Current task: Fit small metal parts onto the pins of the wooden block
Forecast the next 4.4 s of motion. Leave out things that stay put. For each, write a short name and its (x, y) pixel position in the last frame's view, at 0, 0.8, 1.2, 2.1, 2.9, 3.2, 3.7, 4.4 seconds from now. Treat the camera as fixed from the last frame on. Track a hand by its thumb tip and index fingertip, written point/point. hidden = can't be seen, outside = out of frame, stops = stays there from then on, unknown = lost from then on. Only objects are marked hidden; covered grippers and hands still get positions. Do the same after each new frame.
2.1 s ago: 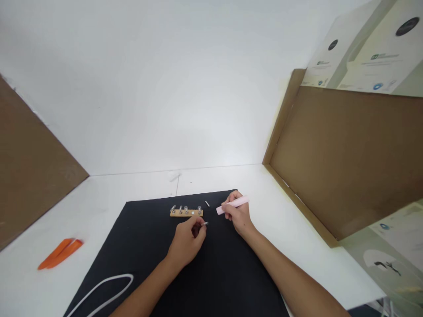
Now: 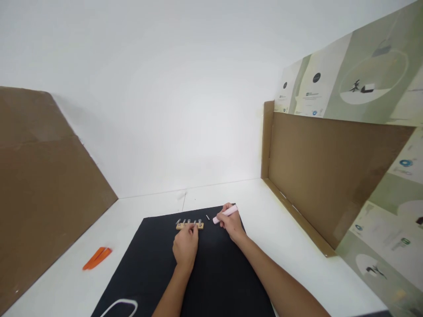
wide-headed metal drill bit: (200, 221) (200, 221) (199, 221) (208, 225) stops
left hand: (195, 225)/(195, 226) (210, 235)/(204, 221) (204, 233)/(202, 220) (207, 225)/(211, 228) (205, 223)/(211, 231) stops

